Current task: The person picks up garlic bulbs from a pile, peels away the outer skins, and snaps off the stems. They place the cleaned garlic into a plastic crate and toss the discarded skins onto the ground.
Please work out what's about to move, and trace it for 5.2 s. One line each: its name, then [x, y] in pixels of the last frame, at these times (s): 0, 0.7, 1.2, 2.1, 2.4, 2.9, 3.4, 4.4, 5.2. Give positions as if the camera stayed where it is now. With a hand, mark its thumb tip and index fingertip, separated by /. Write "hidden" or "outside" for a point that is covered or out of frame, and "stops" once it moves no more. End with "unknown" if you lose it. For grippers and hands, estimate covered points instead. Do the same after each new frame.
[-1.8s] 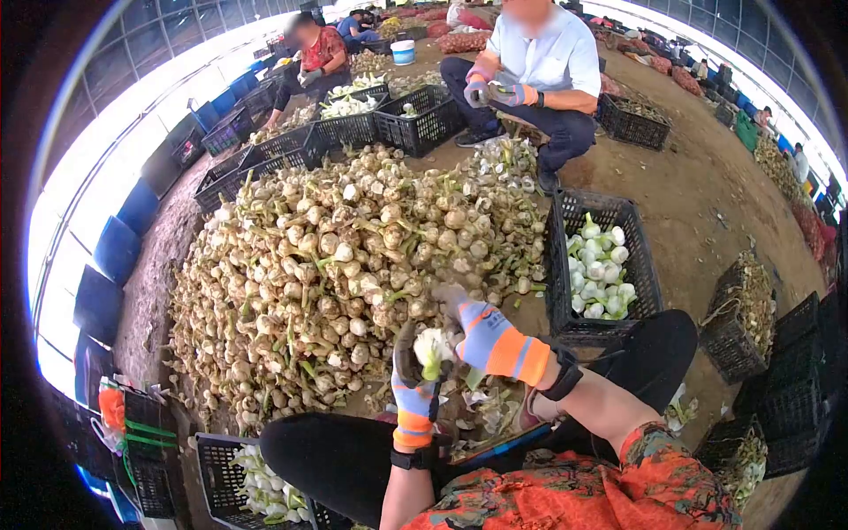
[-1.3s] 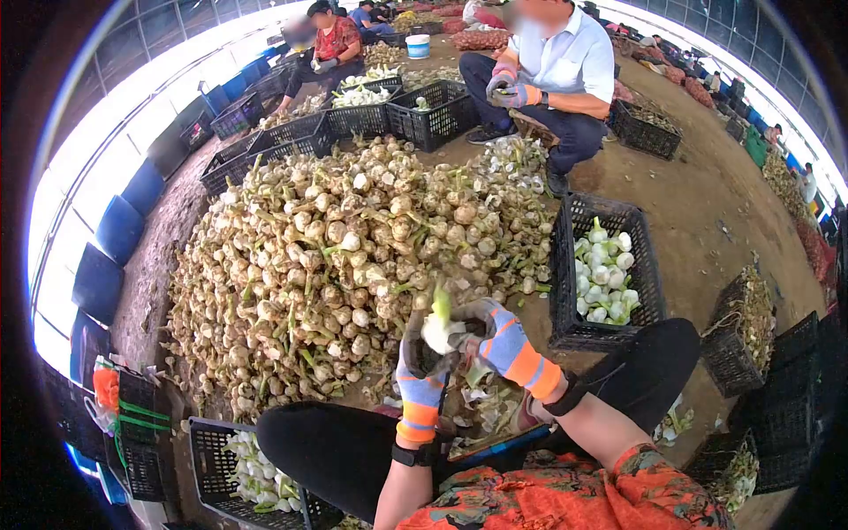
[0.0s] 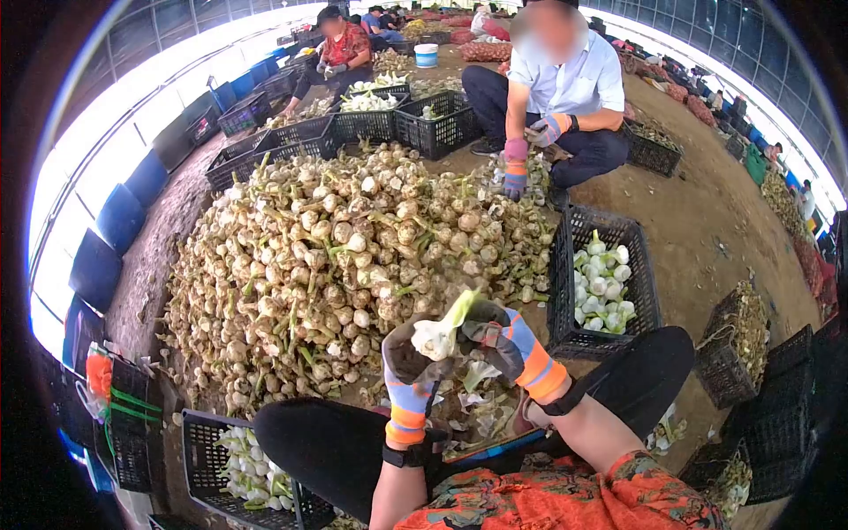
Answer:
garlic bulb with stem: [436, 338] [436, 333] [440, 334] [471, 341] [467, 346] [455, 351] [428, 333] [417, 343] [588, 257]
left hand: [442, 356]/[414, 324] [441, 358]/[409, 324] [426, 348]/[424, 321] [489, 369]/[461, 320] [488, 355]/[449, 315] [468, 356]/[443, 321] [426, 340]/[411, 325] [393, 341]/[398, 320] [409, 332]/[403, 322]
right hand: [478, 332]/[466, 313] [484, 328]/[470, 306] [480, 333]/[469, 311] [522, 316]/[522, 305] [495, 343]/[484, 320] [478, 349]/[475, 325] [490, 319]/[498, 301] [488, 332]/[492, 313] [512, 270]/[499, 265]

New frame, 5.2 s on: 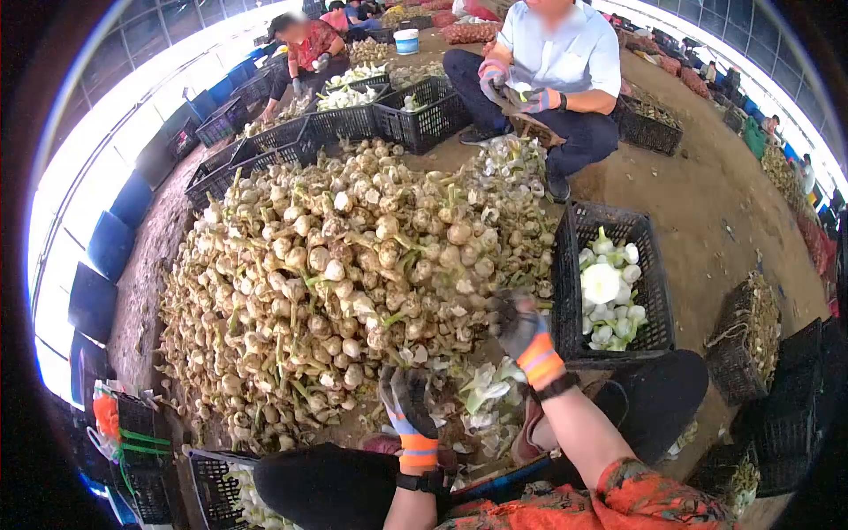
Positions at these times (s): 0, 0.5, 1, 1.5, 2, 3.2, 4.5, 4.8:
garlic bulb with stem: hidden [436, 297] [431, 389] [430, 392] [422, 386] [429, 413] [334, 414] [323, 416]
left hand: [397, 383]/[391, 367] [425, 373]/[392, 346] [443, 401]/[411, 373] [439, 405]/[407, 374] [423, 404]/[405, 375] [451, 424]/[415, 383] [329, 425]/[323, 409] [311, 430]/[307, 416]
right hand: [511, 298]/[496, 292] [464, 283]/[460, 269] [444, 381]/[436, 370] [453, 385]/[445, 370] [454, 392]/[455, 362] [455, 410]/[454, 379] [384, 391]/[389, 365] [374, 402]/[376, 384]

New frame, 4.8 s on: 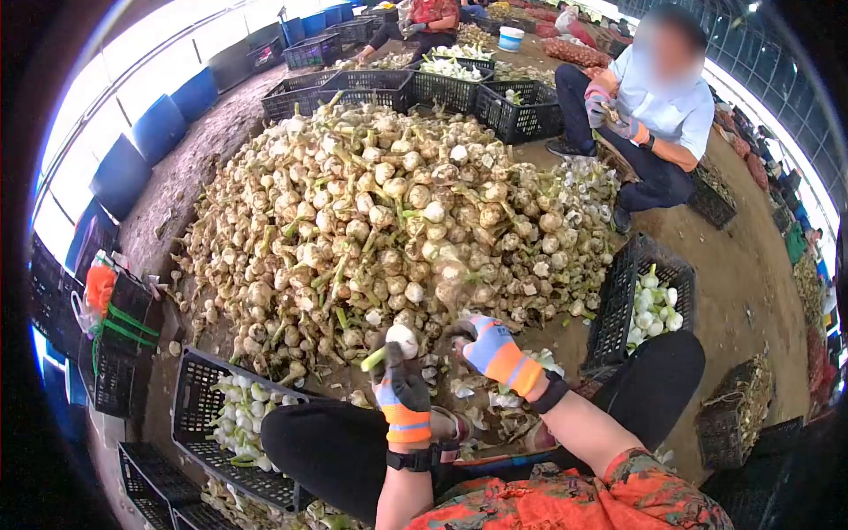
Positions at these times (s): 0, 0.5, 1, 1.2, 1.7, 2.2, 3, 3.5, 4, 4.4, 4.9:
garlic bulb with stem: hidden [456, 257] [478, 332] [492, 338] [508, 343] [507, 345] [516, 362] [504, 343] [378, 337] hidden hidden
left hand: [383, 353]/[378, 339] [375, 337]/[362, 319] [483, 346]/[463, 316] [497, 352]/[480, 325] [508, 348]/[494, 323] [512, 349]/[502, 323] [535, 375]/[521, 331] [505, 353]/[490, 326] [361, 358]/[366, 330] [393, 335]/[389, 315] [500, 335]/[477, 305]
right hand: [458, 341]/[461, 326] [467, 255]/[467, 243] [497, 319]/[488, 304] [502, 329]/[498, 314] [532, 348]/[531, 322] [534, 345]/[531, 327] [549, 365]/[541, 341] [528, 363]/[537, 331] [517, 341]/[522, 331] [481, 276]/[485, 267] [508, 310]/[507, 295]

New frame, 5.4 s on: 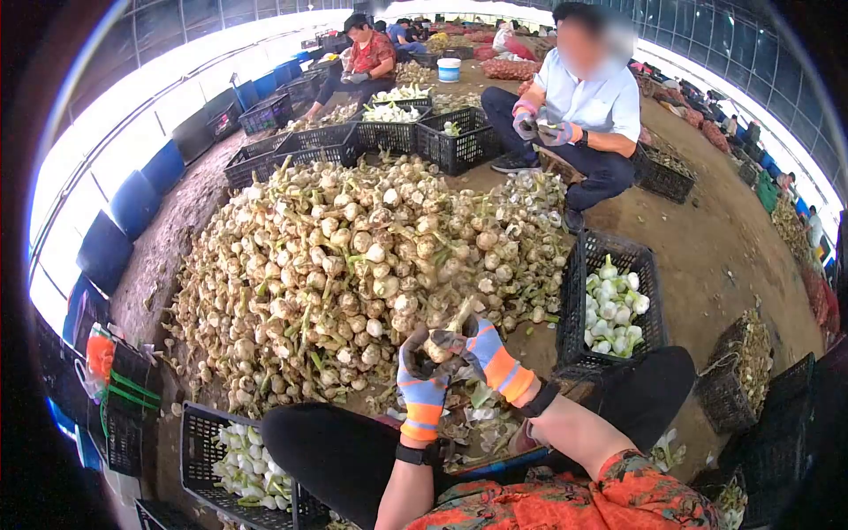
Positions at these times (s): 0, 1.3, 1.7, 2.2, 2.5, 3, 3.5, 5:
garlic bulb with stem: [441, 344] [435, 355] [440, 362] [450, 370] [441, 351] [416, 350] [330, 361] hidden
left hand: [455, 357]/[422, 332] [430, 352]/[431, 338] [451, 369]/[437, 339] [475, 385]/[451, 340] [445, 366]/[422, 335] [397, 356]/[397, 340] [312, 372]/[318, 353] [437, 360]/[408, 339]
right hand: [456, 341]/[451, 312] [467, 351]/[461, 334] [491, 328]/[485, 320] [470, 366]/[460, 351] [466, 360]/[464, 334] [473, 341]/[481, 321] [388, 349]/[376, 324] [440, 337]/[433, 326]

